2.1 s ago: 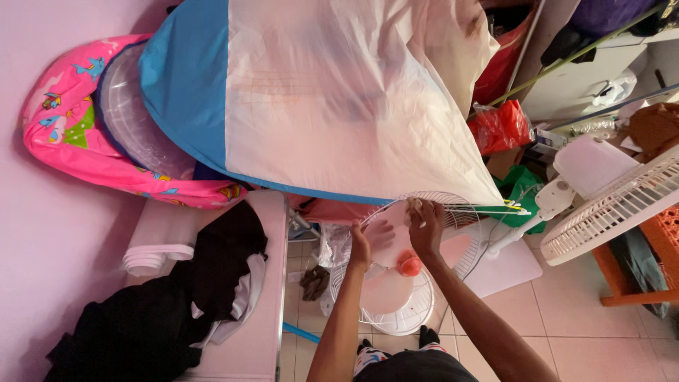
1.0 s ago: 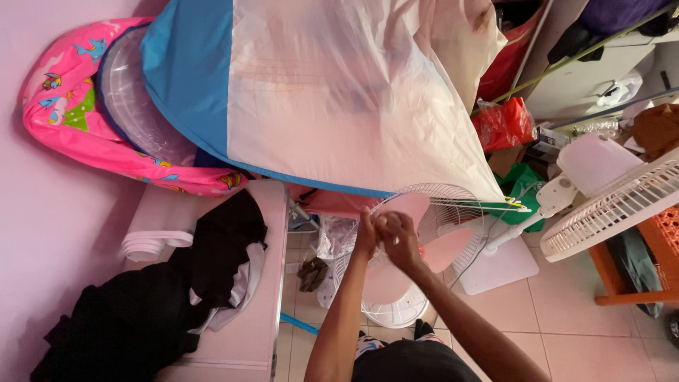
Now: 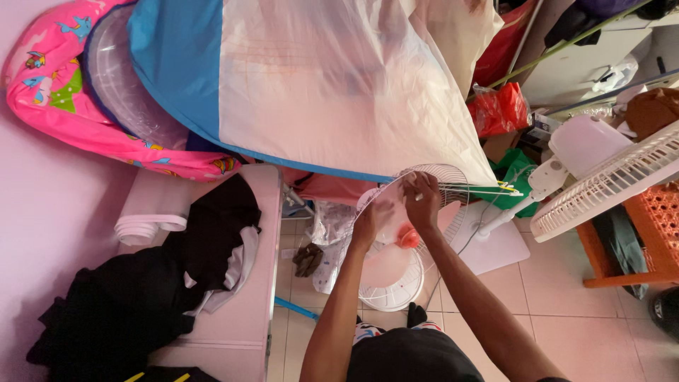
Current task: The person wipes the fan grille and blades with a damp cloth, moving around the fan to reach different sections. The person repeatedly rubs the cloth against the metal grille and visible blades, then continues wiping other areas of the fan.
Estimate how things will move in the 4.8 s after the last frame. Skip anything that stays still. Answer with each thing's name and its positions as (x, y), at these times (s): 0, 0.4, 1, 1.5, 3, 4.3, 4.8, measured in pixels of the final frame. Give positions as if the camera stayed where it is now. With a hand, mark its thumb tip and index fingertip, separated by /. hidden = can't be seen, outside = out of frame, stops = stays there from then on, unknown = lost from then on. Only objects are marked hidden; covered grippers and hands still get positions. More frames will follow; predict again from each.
small crumpled whitish cloth: (410, 186) (410, 188) (391, 217) (384, 210) (406, 195) (410, 210) (394, 227)
right hand: (404, 196)/(407, 186) (405, 203)/(405, 198) (398, 206)/(400, 196) (393, 206)/(397, 195) (398, 199)/(406, 195) (409, 215)/(410, 205) (395, 234)/(398, 225)

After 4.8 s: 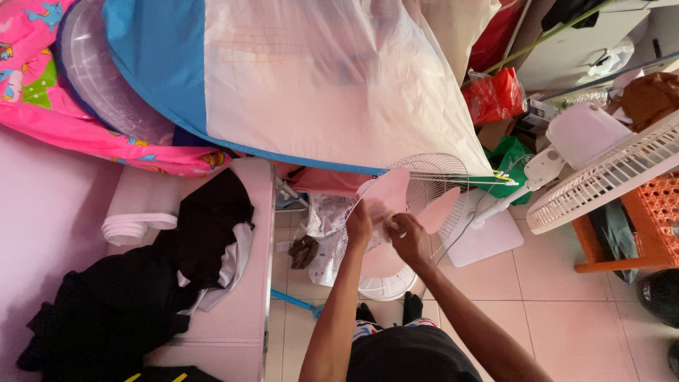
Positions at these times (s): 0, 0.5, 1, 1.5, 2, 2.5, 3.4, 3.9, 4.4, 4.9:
small crumpled whitish cloth: (390, 225) (374, 218) (384, 222) (390, 210) (378, 218) (390, 223) (399, 205) (394, 194) (412, 201) (406, 209)
left hand: (360, 197)/(375, 200) (362, 195)/(378, 211) (364, 203)/(382, 203) (366, 193)/(384, 195) (367, 188)/(389, 197) (363, 194)/(382, 198) stops
right hand: (392, 232)/(395, 223) (379, 220)/(382, 206) (383, 222)/(384, 210) (389, 215)/(393, 204) (384, 216)/(384, 202) (386, 220)/(386, 209) (390, 216)/(393, 206) (390, 209)/(395, 198) (407, 200)/(412, 194) (400, 199)/(403, 196)

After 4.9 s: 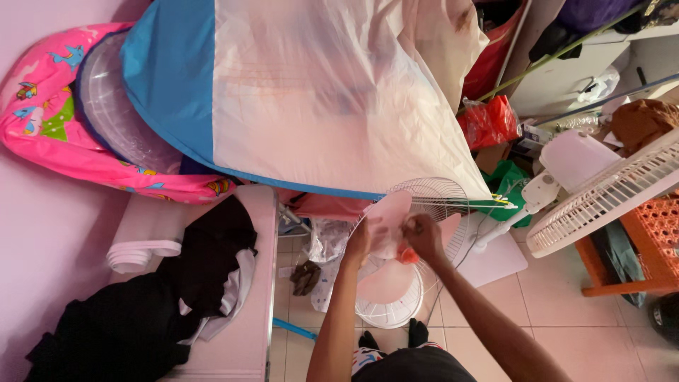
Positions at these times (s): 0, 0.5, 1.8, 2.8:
small crumpled whitish cloth: (408, 227) (396, 205) (412, 223) (398, 206)
right hand: (402, 218)/(405, 215) (393, 201)/(400, 195) (400, 222)/(409, 217) (399, 211)/(399, 206)

